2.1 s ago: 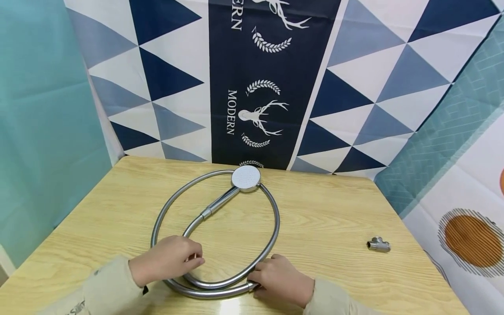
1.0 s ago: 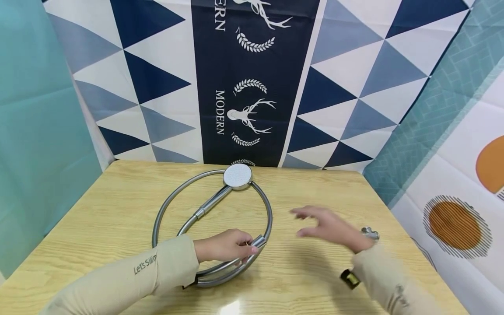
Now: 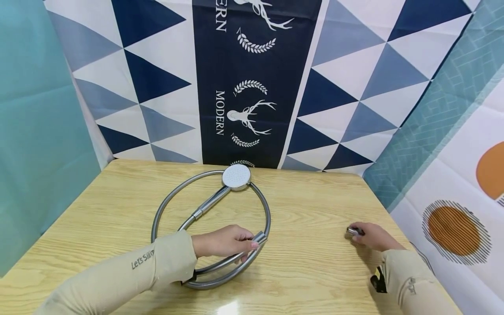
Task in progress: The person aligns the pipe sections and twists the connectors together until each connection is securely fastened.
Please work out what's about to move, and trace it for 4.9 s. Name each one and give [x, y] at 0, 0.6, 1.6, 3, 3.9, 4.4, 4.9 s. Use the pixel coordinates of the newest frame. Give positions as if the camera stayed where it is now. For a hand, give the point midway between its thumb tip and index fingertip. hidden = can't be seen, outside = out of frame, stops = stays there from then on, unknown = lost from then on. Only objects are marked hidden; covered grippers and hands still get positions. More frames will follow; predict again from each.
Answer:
small chrome valve connector: [342, 234] [301, 227] [264, 231] [253, 233] [256, 237] [254, 232] [255, 229]
left hand: [263, 252] [264, 252] [252, 237] [240, 250] [241, 247] [241, 246] [244, 246]

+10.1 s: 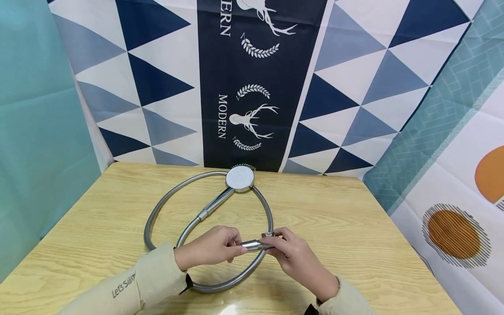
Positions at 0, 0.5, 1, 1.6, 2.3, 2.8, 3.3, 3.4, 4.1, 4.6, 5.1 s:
left hand: [252, 251] [250, 258] [246, 255] [251, 252] [254, 256] [262, 254] [261, 257] [262, 257] [263, 252] stops

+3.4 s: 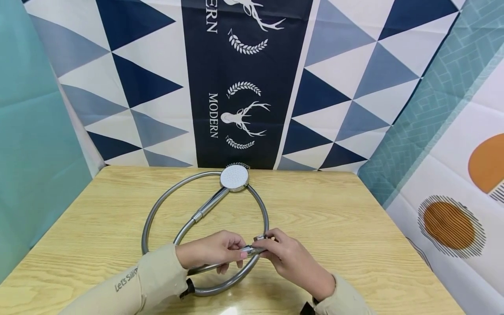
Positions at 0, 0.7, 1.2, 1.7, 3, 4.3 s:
left hand: [255, 258] [257, 252] [256, 254] [255, 253] [252, 245] [251, 248]

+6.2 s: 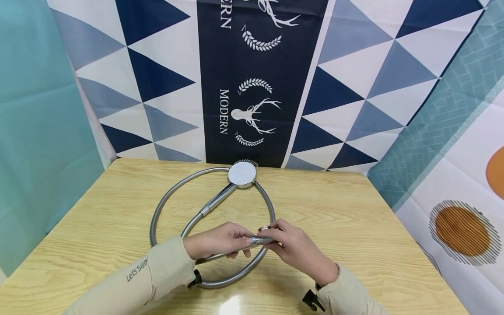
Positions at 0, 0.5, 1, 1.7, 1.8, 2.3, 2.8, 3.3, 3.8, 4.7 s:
left hand: [262, 244] [260, 245] [261, 241] [260, 236] [260, 240] [257, 243] [258, 247] [258, 245] [255, 251] [258, 249]

